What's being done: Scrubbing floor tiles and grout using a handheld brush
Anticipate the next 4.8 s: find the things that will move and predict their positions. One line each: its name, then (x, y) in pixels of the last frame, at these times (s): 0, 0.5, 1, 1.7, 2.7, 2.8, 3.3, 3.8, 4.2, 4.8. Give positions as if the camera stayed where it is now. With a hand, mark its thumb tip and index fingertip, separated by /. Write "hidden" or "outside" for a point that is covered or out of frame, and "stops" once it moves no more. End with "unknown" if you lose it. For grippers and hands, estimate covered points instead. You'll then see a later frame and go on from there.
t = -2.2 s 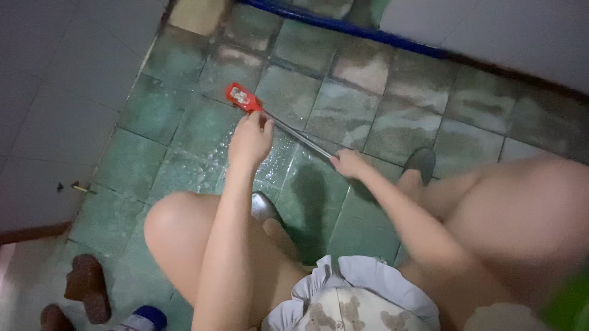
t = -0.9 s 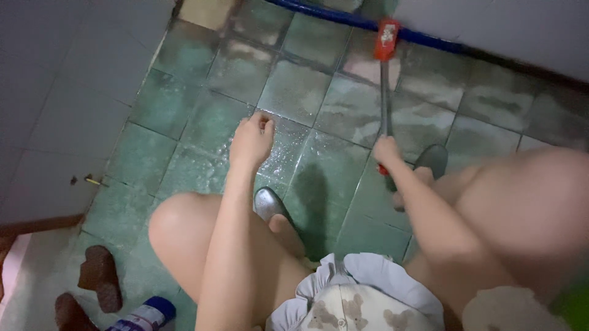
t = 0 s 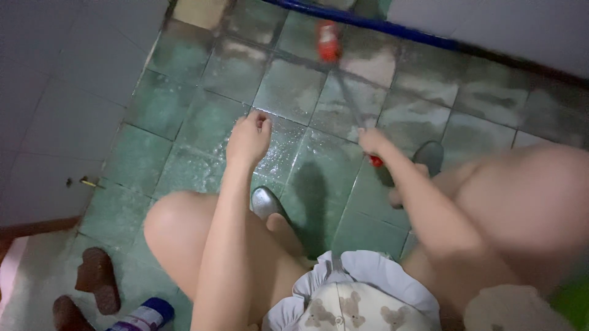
red scrub brush with long metal handle: (346, 90) (380, 85) (360, 86) (275, 114) (290, 66) (293, 67) (263, 88) (240, 132) (268, 96) (301, 73)
left hand: (270, 123)/(269, 122) (270, 124)/(268, 125) (278, 124)/(276, 125) (268, 95)/(265, 95) (152, 51)/(165, 53) (145, 56)/(159, 58) (143, 67)/(154, 68) (137, 74)/(150, 75) (141, 80)/(153, 82) (158, 76)/(164, 75)
right hand: (362, 131)/(362, 146) (368, 138)/(373, 138) (360, 143)/(364, 144) (309, 150)/(313, 148) (320, 103)/(329, 114) (317, 107)/(329, 123) (305, 115)/(315, 130) (289, 147)/(303, 153) (308, 140)/(311, 144) (321, 111)/(333, 122)

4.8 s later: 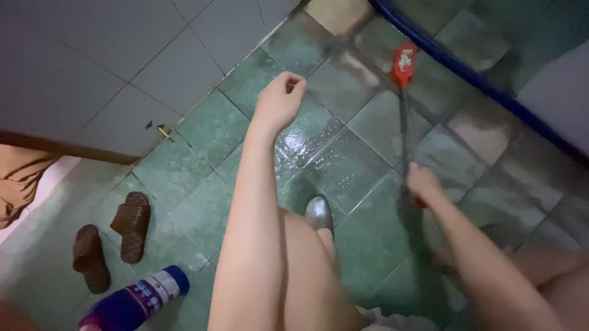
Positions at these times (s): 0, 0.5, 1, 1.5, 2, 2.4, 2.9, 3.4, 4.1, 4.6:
red scrub brush with long metal handle: (405, 120) (359, 127) (313, 141) (337, 110) (389, 114) (408, 167) (521, 217) (574, 241) outside outside
left hand: (306, 85)/(306, 84) (317, 87)/(317, 87) (321, 85)/(321, 88) (325, 81)/(325, 83) (340, 82)/(339, 84) (418, 96)/(413, 97) (568, 203)/(553, 194) outside outside outside
right hand: (411, 166)/(414, 179) (401, 166)/(406, 172) (361, 172)/(369, 182) (358, 153)/(362, 164) (398, 165)/(396, 180) (425, 230)/(423, 239) (485, 255)/(478, 259) outside outside outside

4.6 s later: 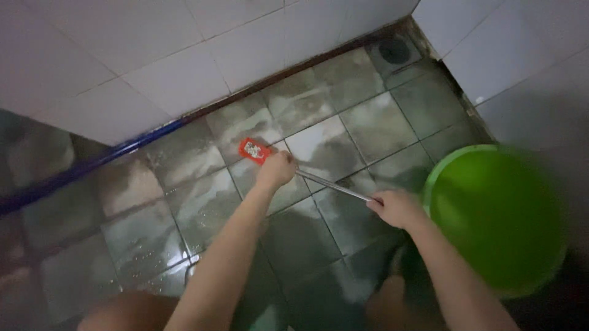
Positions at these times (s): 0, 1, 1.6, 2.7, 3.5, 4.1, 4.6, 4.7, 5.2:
red scrub brush with long metal handle: (313, 177) (313, 169) (291, 165) (341, 144) (413, 138) (401, 138) (399, 145) (382, 146) (389, 112)
left hand: (293, 163)/(291, 163) (367, 229)/(357, 220) (333, 195)/(325, 201) (364, 169)/(358, 163) (359, 161)/(347, 168) (354, 161)/(347, 159) (346, 164)/(338, 162) (344, 162)/(337, 163) (338, 154)/(334, 151)
right hand: (368, 200)/(375, 210) (370, 208)/(372, 206) (349, 194)/(355, 195) (379, 197)/(384, 202) (397, 186)/(402, 190) (386, 192)/(383, 198) (394, 192)/(395, 202) (373, 194)/(371, 203) (385, 156)/(386, 167)

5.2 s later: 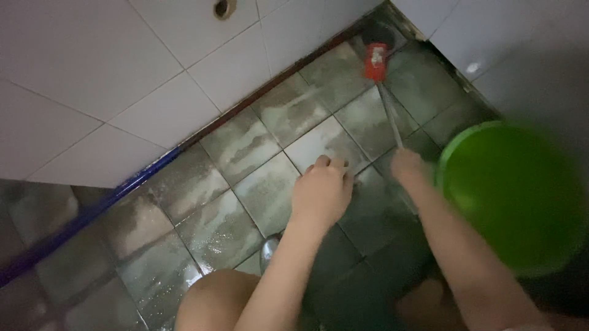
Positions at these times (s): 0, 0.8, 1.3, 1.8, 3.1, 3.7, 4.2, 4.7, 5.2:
red scrub brush with long metal handle: (390, 112) (329, 128) (336, 133) (344, 140) (305, 166) (308, 169) (319, 173) (300, 166) (326, 161)
left hand: (348, 177)/(342, 172) (339, 171)/(336, 160) (344, 180)/(340, 170) (346, 189)/(345, 178) (326, 178)/(330, 187) (315, 203)/(316, 200) (316, 215)/(313, 219) (326, 203)/(324, 208) (310, 211)/(308, 215)
right hand: (393, 158)/(394, 169) (346, 179)/(351, 183) (346, 178)/(346, 190) (380, 188)/(384, 185) (354, 221)/(357, 224) (328, 242)/(329, 244) (327, 223)/(343, 221) (378, 220)/(376, 204) (508, 192)/(487, 181)

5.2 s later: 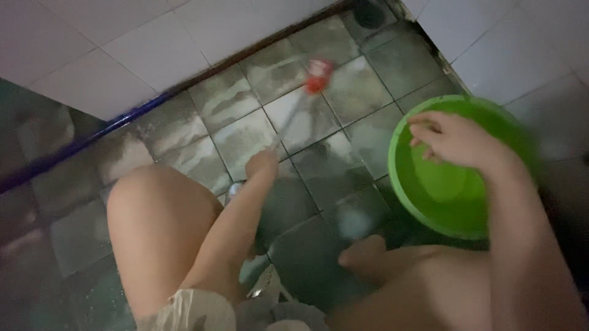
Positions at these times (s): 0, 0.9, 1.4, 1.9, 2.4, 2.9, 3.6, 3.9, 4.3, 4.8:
red scrub brush with long metal handle: (293, 115) (309, 128) (303, 94) (333, 75) (350, 73) (355, 98) (318, 80) (348, 90) (358, 75) (347, 69)
left hand: (272, 158)/(271, 163) (291, 177)/(288, 167) (303, 139)/(296, 135) (324, 130)/(321, 117) (333, 127)/(326, 113) (329, 150)/(327, 123) (308, 128)/(301, 119) (316, 137)/(313, 125) (341, 115)/(339, 113) (330, 114)/(325, 104)
right hand: (413, 126)/(405, 122) (396, 93)/(388, 92) (409, 115)/(399, 122) (440, 116)/(425, 124) (437, 116)/(426, 123) (428, 112)/(415, 121) (420, 112)/(409, 119) (412, 111)/(399, 117) (416, 114)/(407, 117) (425, 115)/(414, 119)

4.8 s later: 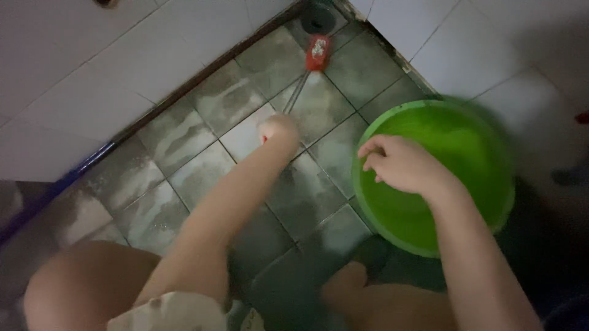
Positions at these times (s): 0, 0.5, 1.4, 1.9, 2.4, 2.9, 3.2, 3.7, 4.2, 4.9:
red scrub brush with long metal handle: (296, 92) (294, 89) (274, 101) (256, 137) (284, 100) (243, 168) (255, 173) (279, 150) (240, 164) (259, 158)
left hand: (286, 142)/(281, 131) (281, 137)/(277, 120) (252, 144)/(249, 141) (223, 178)/(219, 179) (284, 153)/(270, 139) (226, 229)/(225, 213) (262, 215)/(264, 209) (202, 202)/(209, 188) (128, 187)/(140, 184) (132, 188)/(142, 192)
right hand: (370, 158)/(363, 157) (370, 157)/(361, 156) (375, 161)/(367, 157) (371, 161)/(363, 156) (372, 163)/(366, 161) (329, 165)/(328, 158) (259, 206)/(281, 201) (305, 183)/(306, 190) (287, 194)/(303, 206) (302, 198)/(313, 209)

